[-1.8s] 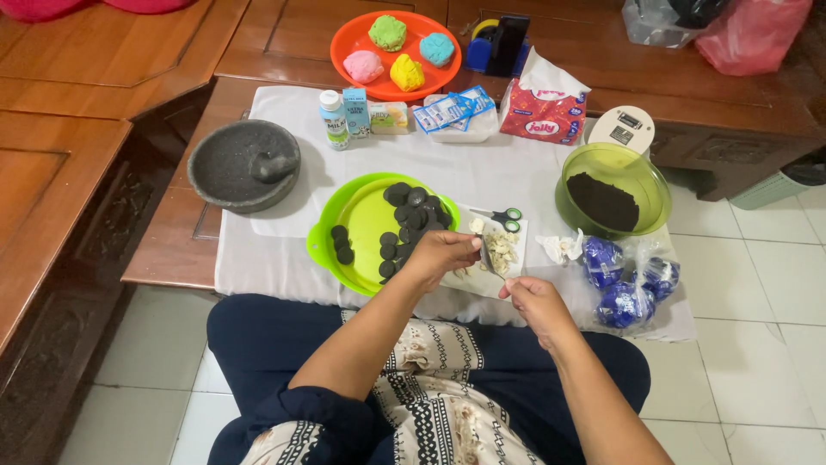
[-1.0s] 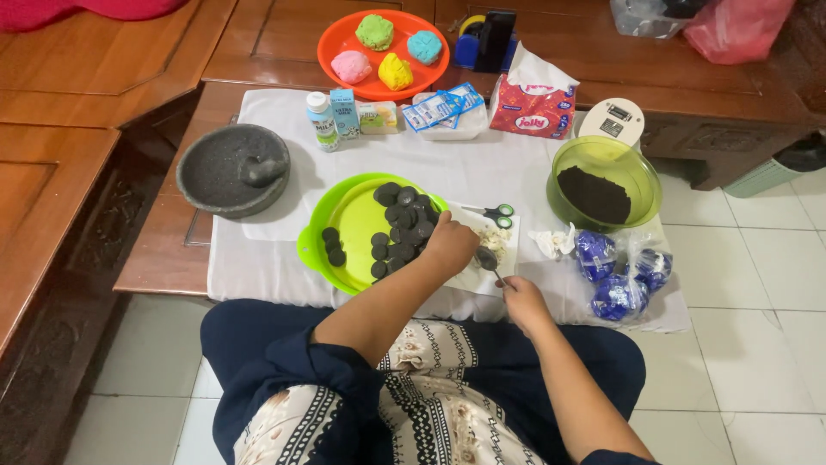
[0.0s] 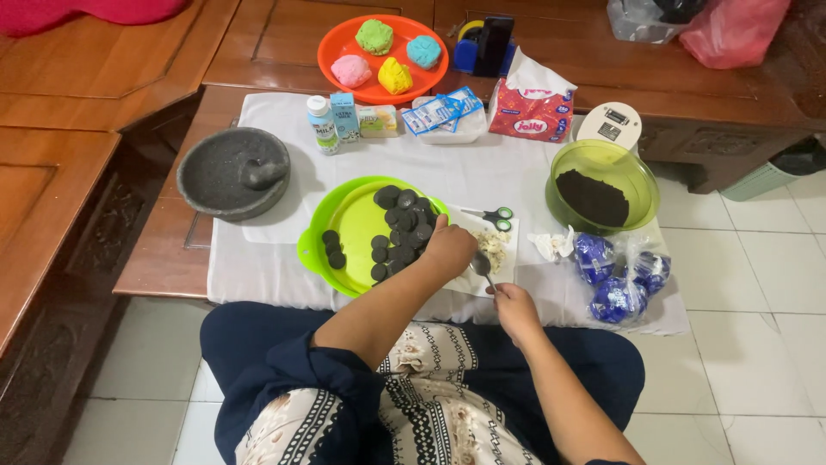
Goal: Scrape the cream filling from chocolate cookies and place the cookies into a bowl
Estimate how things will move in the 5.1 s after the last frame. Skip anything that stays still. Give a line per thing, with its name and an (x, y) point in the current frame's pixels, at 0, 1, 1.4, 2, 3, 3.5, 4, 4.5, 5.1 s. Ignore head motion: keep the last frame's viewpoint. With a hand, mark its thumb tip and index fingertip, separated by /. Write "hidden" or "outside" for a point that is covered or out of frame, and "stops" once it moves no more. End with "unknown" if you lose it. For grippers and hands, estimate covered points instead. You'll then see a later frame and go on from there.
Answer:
metal spoon: (485, 270) (481, 275) (478, 271) (472, 276) (502, 254) (473, 248) (432, 252) (416, 233) (399, 236)
small chocolate sandwich cookie: (337, 261) (337, 261) (337, 261) (337, 261) (337, 261) (337, 261) (353, 253) (371, 244) (398, 259)
left hand: (460, 245)/(461, 253) (417, 281)/(417, 263) (417, 285)/(419, 266) (417, 285)/(418, 265) (392, 262)/(387, 245) (396, 248)/(392, 243) (330, 263)/(334, 260) (373, 244)/(371, 234) (397, 262)/(394, 251)
right hand: (498, 293)/(486, 290) (497, 302)/(490, 294) (493, 301)/(486, 292) (487, 305)/(481, 297) (510, 290)/(505, 276) (484, 284)/(474, 272) (455, 288)/(440, 282) (434, 265)/(417, 263) (401, 266)/(402, 258)

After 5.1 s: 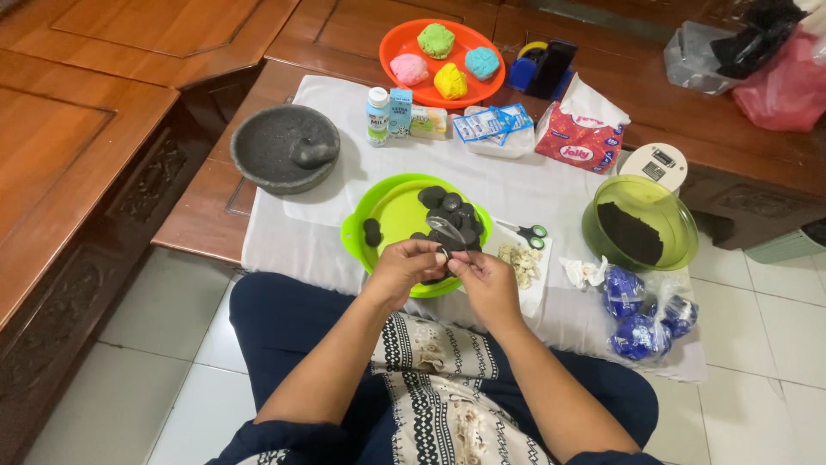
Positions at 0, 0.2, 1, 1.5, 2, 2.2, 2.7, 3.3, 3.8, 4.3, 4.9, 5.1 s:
metal spoon: (453, 234) (489, 219) (492, 226) (460, 245) (459, 249) (461, 250) (479, 248) (480, 248) (448, 224) (450, 220) (479, 211) (479, 208)
small chocolate sandwich cookie: (445, 256) (457, 250) (462, 258) (430, 235) (437, 239) (435, 234) (432, 254) hidden hidden hidden hidden hidden
small chocolate sandwich cookie: (373, 238) (373, 238) (373, 238) (373, 238) (373, 238) (373, 238) (373, 238) (407, 243) (437, 248) (444, 252) (433, 250) (429, 247)
left hand: (442, 258)/(440, 248) (442, 262)/(444, 247) (458, 275)/(459, 247) (436, 249)/(426, 224) (444, 254)/(435, 230) (444, 247)/(435, 223) (440, 267)/(435, 242) (375, 235)/(379, 233) (432, 247)/(433, 241) (441, 252)/(438, 244) (431, 248)/(431, 241) (425, 247)/(426, 240)
right hand: (450, 263)/(452, 256) (468, 250)/(470, 249) (471, 258)/(475, 264) (474, 276)/(459, 279) (473, 278)/(458, 278) (476, 285)/(461, 285) (491, 281)/(477, 284) (493, 284)/(478, 285) (443, 265)/(445, 252) (447, 258)/(447, 251) (466, 246)/(461, 246) (465, 244)/(462, 245)

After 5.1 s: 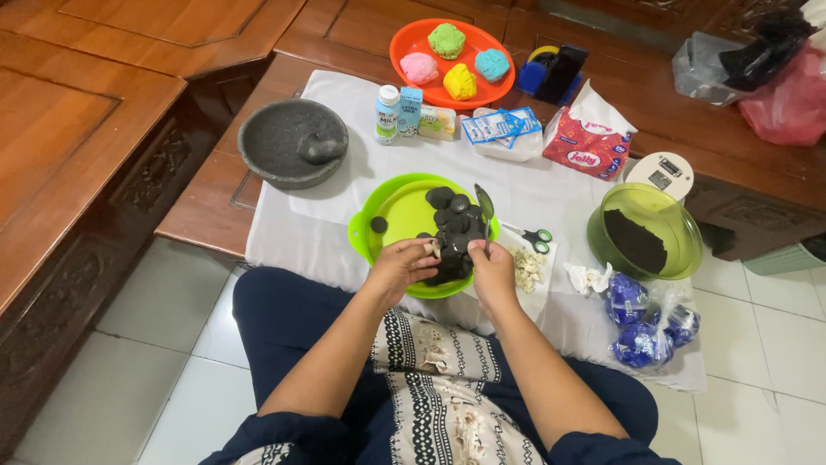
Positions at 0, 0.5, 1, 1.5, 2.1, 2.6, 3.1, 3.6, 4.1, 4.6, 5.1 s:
metal spoon: (487, 211) (470, 220) (464, 244) (462, 249) (467, 246) (462, 251) (464, 252) (486, 241) (485, 247) (465, 227) (478, 221)
small chocolate sandwich cookie: (434, 248) (433, 240) (431, 233) (433, 235) (437, 234) (441, 232) (443, 238) (442, 250) hidden hidden hidden
small chocolate sandwich cookie: (379, 225) (379, 225) (379, 225) (379, 225) (379, 225) (379, 225) (379, 225) (379, 225) (418, 241) (459, 259) (456, 253)
left hand: (432, 247)/(433, 241) (430, 238)/(431, 234) (424, 230)/(424, 225) (427, 230)/(428, 225) (434, 240)/(431, 225) (444, 244)/(434, 220) (446, 243)/(438, 220) (449, 261)/(442, 236) (378, 228)/(387, 227) (450, 257)/(449, 248) (445, 259)/(446, 245)
right hand: (471, 246)/(468, 246) (487, 248)/(477, 250) (487, 258)/(488, 259) (485, 260)/(485, 262) (486, 287)/(475, 279) (481, 287)/(468, 277) (481, 290)/(472, 280) (500, 279)/(486, 270) (500, 286)/(488, 277) (464, 273)/(467, 259) (468, 258)/(467, 253)

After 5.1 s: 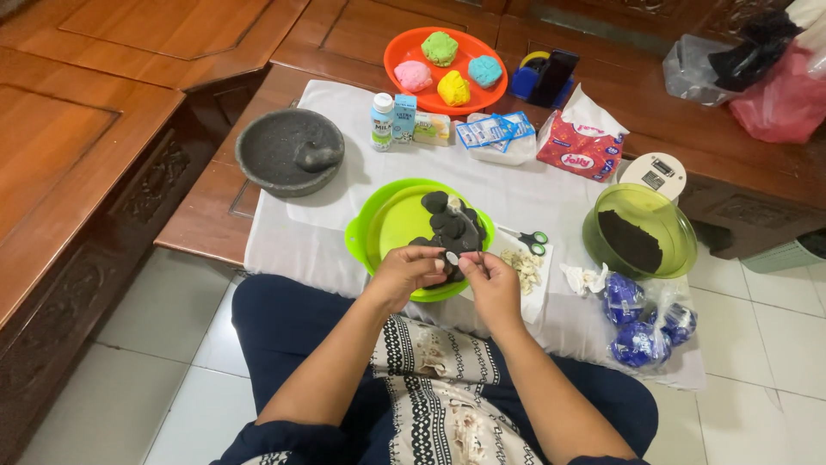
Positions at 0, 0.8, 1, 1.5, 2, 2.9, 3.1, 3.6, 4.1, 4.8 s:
metal spoon: (471, 226) (481, 223) (477, 225) (444, 249) (453, 245) (469, 245) (462, 246) (464, 244) (512, 244) (533, 267)
small chocolate sandwich cookie: (450, 258) (454, 261) (452, 262) (418, 231) (432, 237) (438, 240) (440, 245) (445, 256) (496, 254) (526, 256)
left hand: (440, 265)/(441, 250) (449, 271)/(450, 243) (448, 274)/(450, 245) (427, 242)/(414, 217) (439, 250)/(430, 227) (443, 254)/(435, 229) (446, 259)/(438, 228) (448, 264)/(442, 231) (494, 265)/(490, 253) (528, 258)/(519, 255)
right hand: (463, 263)/(462, 258) (462, 260)/(463, 261) (460, 261)/(461, 261) (463, 277)/(450, 278) (467, 275)/(453, 275) (483, 272)/(475, 280) (477, 275)/(470, 281) (479, 273)/(472, 278) (529, 270)/(517, 281) (547, 291)/(537, 296)

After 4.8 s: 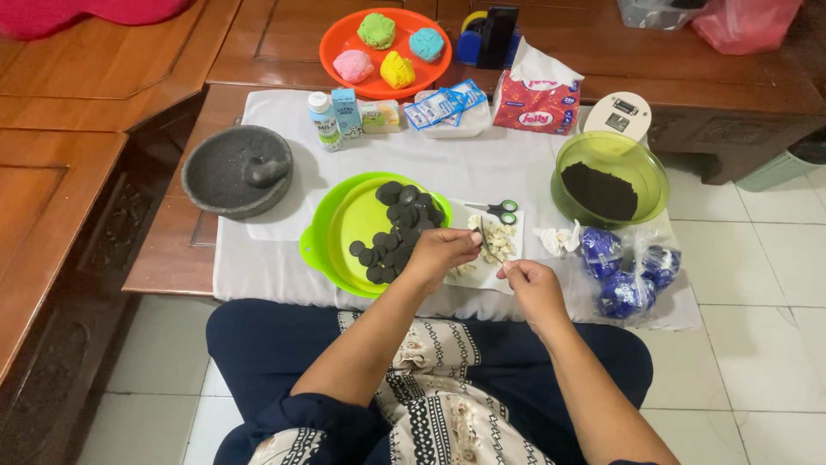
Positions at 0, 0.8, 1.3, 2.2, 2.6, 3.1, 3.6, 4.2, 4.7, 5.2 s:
metal spoon: (488, 245) (495, 251) (497, 255) (475, 257) (480, 256) (487, 247) (415, 245) (439, 241) (442, 247) (442, 251)
small chocolate sandwich cookie: (476, 236) (477, 236) (451, 231) (398, 222) (369, 236) (368, 232) (396, 239) (414, 246) (432, 244) (432, 245)
left hand: (480, 237)/(475, 235) (473, 247)/(469, 233) (475, 244)/(477, 233) (404, 234)/(400, 215) (359, 236)/(369, 224) (359, 233)/(364, 222) (395, 244)/(397, 233) (413, 254)/(408, 239) (430, 255)/(424, 238) (431, 259)/(424, 240)
right hand: (506, 267)/(497, 274) (515, 277)/(513, 271) (515, 276)/(512, 272) (490, 282)/(484, 272) (497, 286)/(491, 277) (501, 278)/(492, 270) (438, 278)/(434, 268) (463, 268)/(454, 265) (465, 269)/(454, 270) (467, 273)/(455, 275)

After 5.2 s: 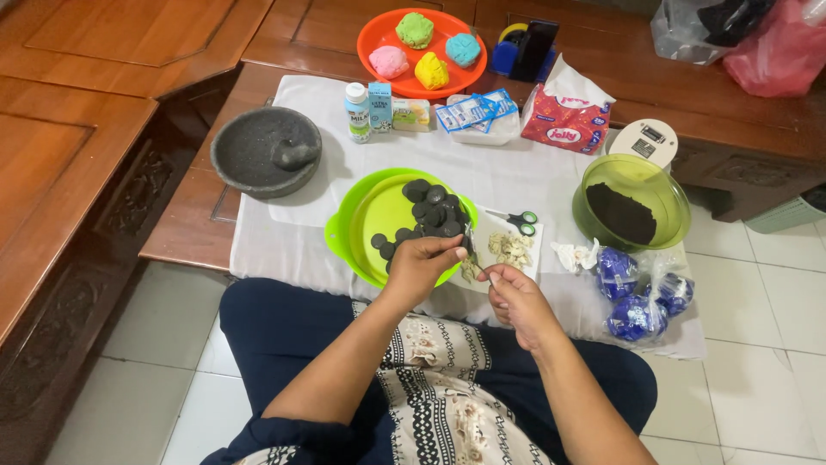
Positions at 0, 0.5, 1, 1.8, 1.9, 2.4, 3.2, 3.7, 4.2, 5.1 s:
metal spoon: (471, 251) (470, 262) (488, 250) (474, 245) (473, 244) (485, 252) (503, 254) (502, 263) (501, 261) (493, 259)
small chocolate sandwich cookie: (465, 243) (463, 245) (463, 243) (468, 247) (466, 245) (452, 232) (480, 242) (461, 241) (454, 242) (444, 239)
left hand: (463, 256)/(457, 237) (461, 253)/(458, 237) (458, 257)/(453, 239) (474, 261)/(465, 242) (472, 258)/(463, 239) (448, 240)/(445, 226) (485, 258)/(479, 240) (460, 255)/(455, 240) (451, 256)/(444, 240) (443, 252)/(438, 236)
right hand: (493, 275)/(481, 275) (496, 283)/(487, 284) (507, 275)/(494, 271) (494, 273)/(481, 267) (492, 276)/(480, 270) (504, 281)/(495, 273) (515, 291)/(510, 276) (523, 286)/(518, 282) (526, 276)/(521, 276) (516, 279)/(510, 275)

